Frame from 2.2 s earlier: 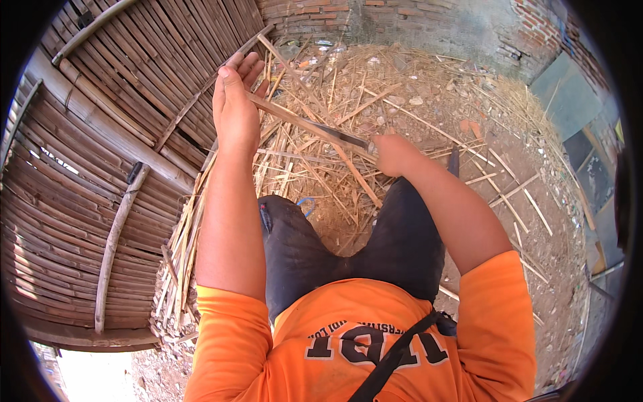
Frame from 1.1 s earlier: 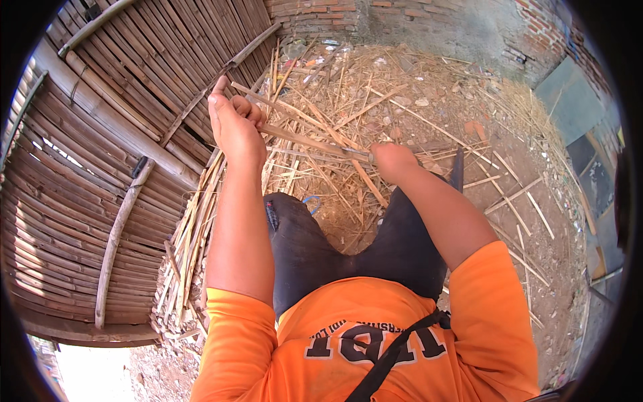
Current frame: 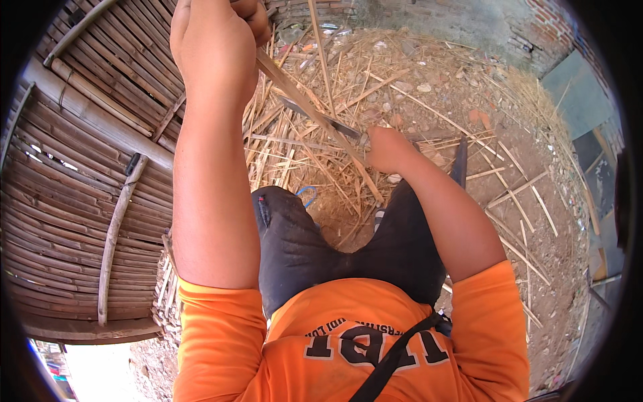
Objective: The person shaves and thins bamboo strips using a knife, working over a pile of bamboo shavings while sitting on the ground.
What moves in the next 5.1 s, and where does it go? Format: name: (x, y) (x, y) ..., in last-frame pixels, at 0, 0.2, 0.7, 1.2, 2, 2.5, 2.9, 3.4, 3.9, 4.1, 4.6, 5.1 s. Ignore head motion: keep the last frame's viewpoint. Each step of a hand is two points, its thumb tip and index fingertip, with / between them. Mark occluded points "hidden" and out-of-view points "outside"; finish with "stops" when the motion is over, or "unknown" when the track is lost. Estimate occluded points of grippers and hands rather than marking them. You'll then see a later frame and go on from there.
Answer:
long knife with wooden handle: (335, 125) (335, 132) (293, 147) (282, 152) (275, 161) (279, 176) (273, 185) (280, 163) (289, 157) (289, 157) (288, 156) (295, 155)
long bamboo strip: (313, 113) (298, 114) (284, 147) (274, 158) (272, 170) (280, 184) (288, 181) (287, 177) (294, 171) (286, 176) (290, 179) (289, 185)
left hand: outside outside (146, 248)/(142, 240) (199, 268)/(177, 254) (248, 264)/(252, 271) (256, 273)/(255, 280) (252, 276)/(251, 284) (249, 276)/(248, 287) (249, 277)/(248, 288) (248, 284)/(249, 295) (243, 286)/(245, 301) (233, 292)/(233, 305)
right hand: (373, 158)/(373, 146) (365, 159)/(368, 147) (333, 157)/(332, 147) (325, 158)/(320, 150) (319, 162)/(310, 144) (320, 183)/(320, 168) (319, 174)/(318, 170) (322, 172)/(321, 164) (327, 173)/(324, 166) (329, 162)/(325, 155) (332, 166)/(327, 160) (337, 164)/(330, 156)

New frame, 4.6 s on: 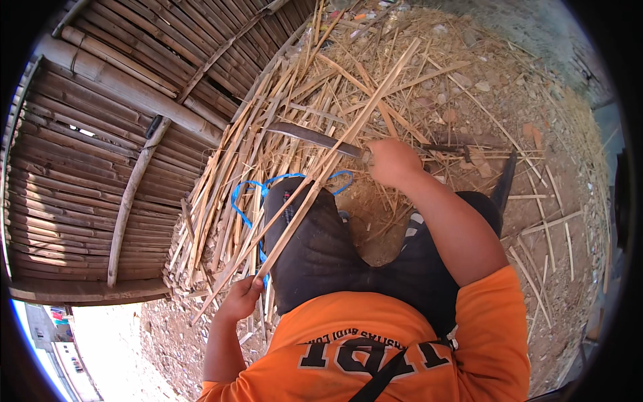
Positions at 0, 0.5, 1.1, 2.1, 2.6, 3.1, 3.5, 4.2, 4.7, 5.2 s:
long knife with wooden handle: (332, 143) (340, 142) (352, 140) (332, 176) (354, 133) (356, 127) (355, 125) (353, 127) (357, 132) (349, 134)
long bamboo strip: (330, 167) (328, 174) (325, 175) (318, 176) (276, 169) (271, 159) (270, 159) (271, 156) (275, 166) (282, 152)
left hand: (260, 280)/(260, 293) (249, 283)/(247, 294) (235, 291)/(233, 302) (231, 299)/(231, 312) (218, 296)/(219, 307) (215, 288)/(214, 300) (217, 289)/(217, 300) (220, 288)/(218, 298) (225, 291)/(225, 305) (231, 286)/(234, 299)
right hand: (382, 165)/(376, 155) (387, 162)/(379, 150) (397, 150)/(392, 143) (368, 186)/(379, 168) (389, 155)/(398, 144) (394, 163)/(395, 148) (393, 165)/(397, 149) (392, 160)/(390, 145) (395, 150)/(392, 142) (390, 164)/(388, 155)

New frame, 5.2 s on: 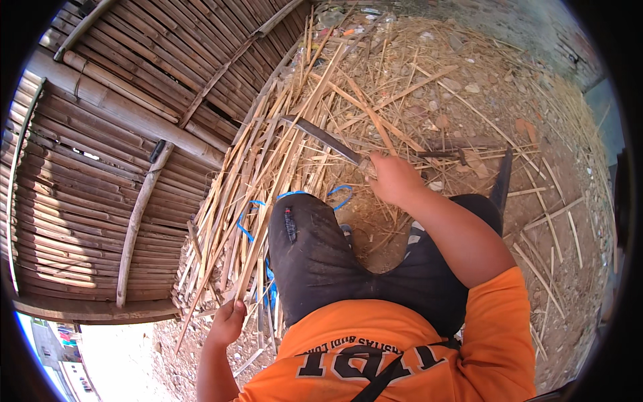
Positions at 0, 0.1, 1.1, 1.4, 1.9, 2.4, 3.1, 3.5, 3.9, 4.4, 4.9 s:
long knife with wooden handle: (342, 149) (341, 147) (362, 138) (364, 128) (371, 138) (381, 123) (378, 125) (370, 140) (385, 123) (380, 123) (370, 97)
long bamboo strip: (281, 171) (283, 171) (329, 194) (325, 195) (326, 196) (326, 200) (318, 201) (319, 198) (319, 199) (313, 195) (314, 170)
left hand: (239, 301)/(242, 314) (241, 298)/(243, 309) (243, 318)/(242, 325) (245, 318)/(243, 325) (239, 318)/(239, 326) (240, 318)/(240, 325) (237, 327)/(235, 332) (237, 327)/(235, 334) (230, 327)/(227, 331) (228, 324)/(224, 325) (237, 291)/(237, 295)
right hand: (383, 174)/(381, 166) (385, 162)/(382, 156) (408, 151)/(402, 143) (406, 151)/(403, 141) (416, 155)/(409, 142) (413, 158)/(410, 150) (417, 151)/(415, 145) (409, 156)/(403, 149) (423, 145)/(421, 139) (413, 151)/(410, 143) (413, 128)/(408, 115)

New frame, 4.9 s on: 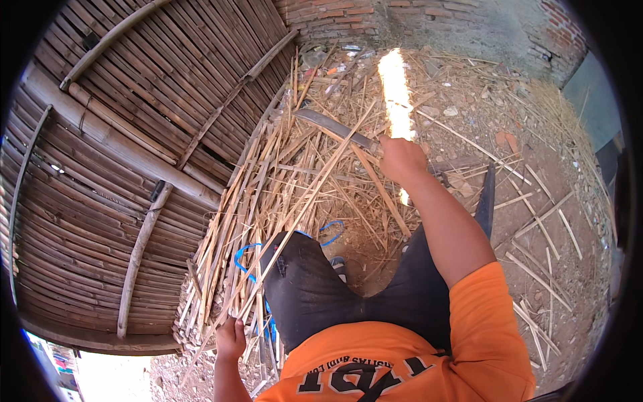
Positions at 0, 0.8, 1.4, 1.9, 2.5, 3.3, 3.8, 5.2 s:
long knife with wooden handle: (350, 135) (339, 163) (374, 128) (374, 128) (387, 143) (456, 124) (423, 133) (314, 196)
long bamboo strip: (304, 206) (312, 213) (314, 213) (309, 205) (315, 210) (267, 209) (256, 178) (317, 200)
left hand: (238, 321)/(238, 325) (238, 314)/(236, 320) (235, 314)/(231, 323) (236, 316)/(236, 320) (235, 317)/(238, 325) (199, 308)/(196, 319) (236, 294)/(243, 307) (258, 309)/(256, 321)
right hand: (391, 159)/(386, 147) (395, 161)/(386, 151) (402, 164)/(398, 155) (407, 160)/(403, 147) (396, 150)/(405, 144) (438, 135)/(440, 139) (418, 138)/(425, 135) (361, 204)/(353, 197)

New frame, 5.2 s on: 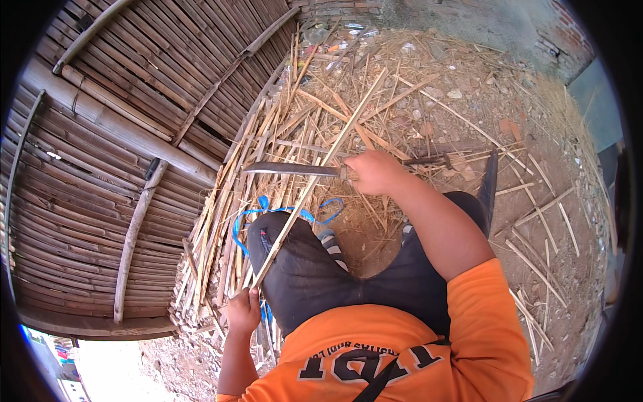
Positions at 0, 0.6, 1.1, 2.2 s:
long knife with wooden handle: (313, 171) (306, 197) (377, 102) (337, 141)
long bamboo strip: (316, 176) (325, 187) (310, 211) (316, 216)
left hand: (254, 289)/(251, 302) (252, 290)/(248, 301) (252, 290)/(246, 297) (353, 401)/(372, 399)
right hand: (362, 181)/(355, 173) (358, 195)/(349, 187) (363, 135)/(369, 133) (381, 167)/(376, 154)

